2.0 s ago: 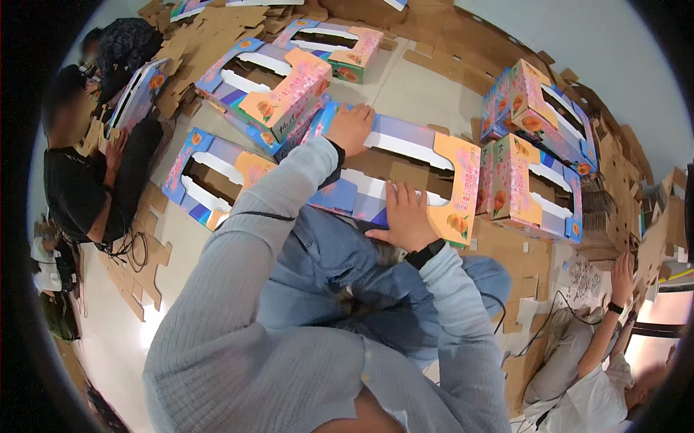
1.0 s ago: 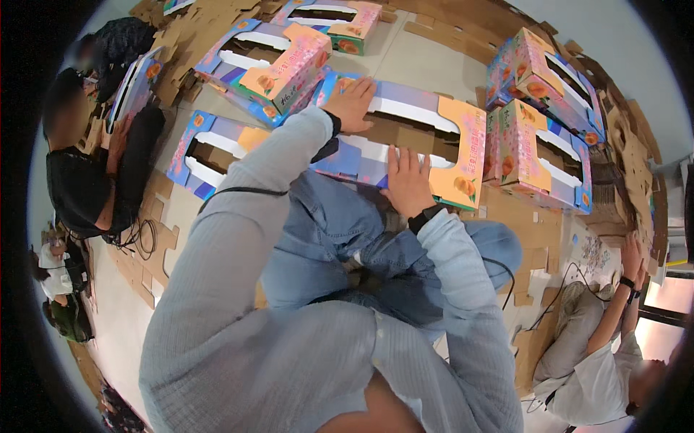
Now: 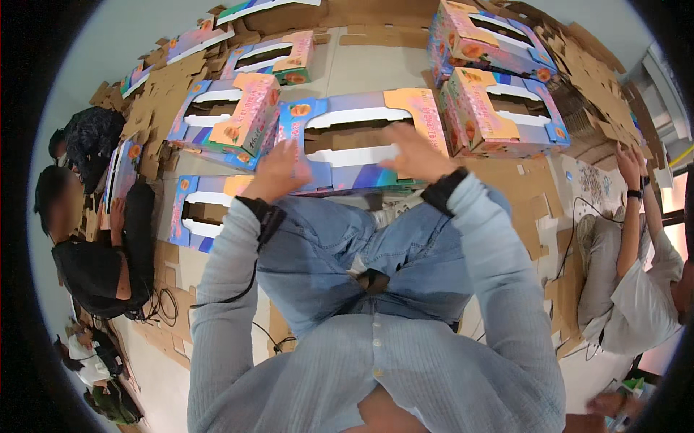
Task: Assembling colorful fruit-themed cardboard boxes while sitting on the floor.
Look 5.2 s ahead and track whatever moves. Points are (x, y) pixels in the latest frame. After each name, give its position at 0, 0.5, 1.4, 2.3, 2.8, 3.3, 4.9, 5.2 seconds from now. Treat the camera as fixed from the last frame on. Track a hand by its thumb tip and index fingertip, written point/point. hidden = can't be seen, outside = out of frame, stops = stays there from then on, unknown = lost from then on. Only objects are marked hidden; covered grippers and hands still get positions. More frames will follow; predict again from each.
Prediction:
colorful peach-print cardboard box: (360, 141) (361, 135) (366, 129) (365, 133) (362, 150) (358, 150) (364, 130) (368, 127)
left hand: (308, 174)/(297, 138) (300, 165)/(279, 144) (283, 110)/(265, 115) (318, 159)/(307, 105) (318, 183)/(306, 123) (315, 179)/(312, 124) (309, 160)/(304, 102) (308, 156)/(305, 100)
right hand: (384, 164)/(389, 132) (434, 143)/(447, 135) (447, 107)/(462, 102) (432, 105)/(432, 100) (429, 120)/(426, 117) (427, 119)/(426, 111) (438, 159)/(450, 97) (437, 157)/(448, 97)

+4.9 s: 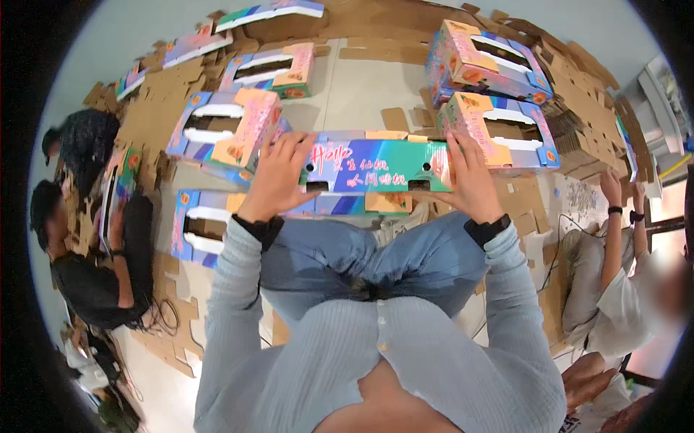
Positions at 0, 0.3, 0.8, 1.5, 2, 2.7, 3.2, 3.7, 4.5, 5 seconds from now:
colorful peach-print cardboard box: (371, 165) (374, 162) (366, 171) (369, 174) (382, 172) (368, 175) (371, 175) (360, 174) (365, 169) (366, 146)
left hand: (317, 190)/(314, 135) (316, 186)/(315, 133) (308, 197)/(314, 140) (330, 187)/(334, 140) (406, 138)/(411, 137) (401, 132)/(394, 130) (369, 146)/(381, 124) (304, 201)/(303, 140) (275, 167)/(282, 158) (233, 163)/(263, 140)
right hand: (437, 190)/(452, 135) (436, 189)/(450, 135) (432, 187)/(438, 131) (438, 191)/(447, 137) (436, 192)/(448, 139) (436, 190)/(449, 138) (424, 196)/(425, 137) (425, 194)/(424, 141) (480, 153)/(464, 166) (486, 141)/(461, 145)

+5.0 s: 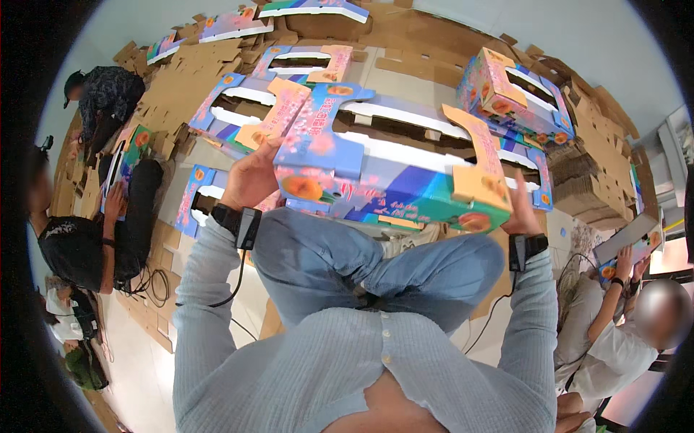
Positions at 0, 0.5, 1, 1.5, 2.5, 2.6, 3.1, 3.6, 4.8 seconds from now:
left hand: (263, 147)/(296, 132) (296, 156)/(305, 144) (316, 169)/(300, 112) (339, 167)/(337, 117) (377, 171)/(372, 119) (376, 172)/(372, 120) (368, 180)/(363, 119) (327, 167)/(329, 113) (301, 171)/(281, 106)
right hand: (507, 172)/(483, 173) (472, 195)/(476, 159) (476, 183)/(478, 156) (454, 185)/(481, 137) (437, 181)/(461, 138) (437, 182)/(461, 140) (447, 190)/(467, 140) (461, 189)/(475, 143) (479, 198)/(508, 150)

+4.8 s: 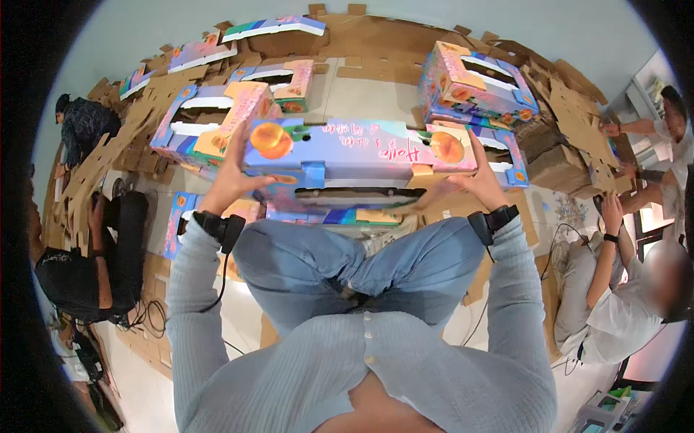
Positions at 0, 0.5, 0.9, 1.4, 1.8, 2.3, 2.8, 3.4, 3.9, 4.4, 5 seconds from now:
colorful peach-print cardboard box: (360, 160) (371, 155) (435, 99) (472, 136) (489, 137) (477, 143) (587, 178) stops
colorful peach-print cardboard box: (182, 224) (182, 224) (182, 224) (182, 224) (182, 224) (182, 224) (182, 224) (182, 224) (200, 229) (199, 217) (193, 195)
left hand: (273, 180)/(249, 122) (257, 142)/(255, 116) (305, 109)/(321, 104) (381, 133)/(374, 134) (309, 182)/(312, 171) (240, 193)/(246, 177) (210, 152)/(218, 164) (227, 155)/(240, 165) (251, 244)/(233, 232) (202, 230)/(174, 215) (145, 224)/(138, 193)
right hand: (447, 180)/(469, 131) (498, 139)/(482, 132) (520, 163)/(484, 149) (515, 184)/(493, 179) (534, 173)/(526, 176) (520, 177)/(513, 181) (518, 187)/(514, 186) (493, 183)/(492, 176) (457, 206)/(455, 203) (444, 211)/(444, 207) (363, 222)/(367, 210)

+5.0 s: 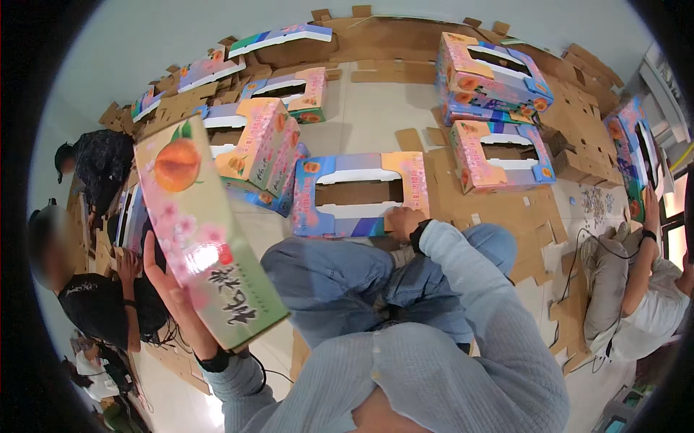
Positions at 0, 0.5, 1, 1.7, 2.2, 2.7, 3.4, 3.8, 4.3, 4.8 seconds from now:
colorful peach-print cardboard box: (211, 233) (347, 183) (369, 181) (371, 185) (370, 181) (377, 199) (383, 198) (386, 197) (390, 204) (415, 168)
left hand: (167, 263)/(156, 229) (414, 276)/(401, 196) (414, 241)/(409, 192) (322, 219)/(309, 187) (337, 229)/(344, 181) (350, 206)/(347, 178) (347, 209)/(345, 185) (372, 199)/(363, 168) (429, 184)/(417, 185) (431, 168)/(422, 138)
right hand: (390, 231)/(394, 218) (478, 208)/(464, 163) (453, 160)/(465, 137) (416, 173)/(426, 157) (403, 232)/(394, 183) (421, 200)/(412, 168) (438, 180)/(430, 170) (436, 175)/(430, 170) (437, 181)/(431, 175) (475, 188)/(491, 171)

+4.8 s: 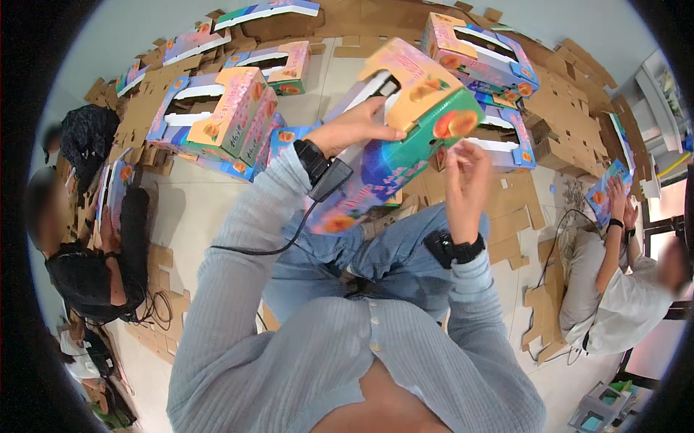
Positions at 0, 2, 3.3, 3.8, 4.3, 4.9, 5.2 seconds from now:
colorful peach-print cardboard box: (385, 135) (320, 125) (329, 127) (329, 129) stops
left hand: (401, 136)/(396, 107) (358, 165)/(351, 124) (363, 166)/(359, 126) (360, 171)/(364, 136) (358, 136)/(361, 106) (308, 106)/(316, 87) (362, 176)/(371, 159)
right hand: (446, 157)/(464, 142) (390, 165)/(404, 122) (380, 178)/(412, 129) (376, 178)/(402, 137) (375, 176)/(415, 123) (379, 203)/(414, 144) (379, 194)/(412, 138)

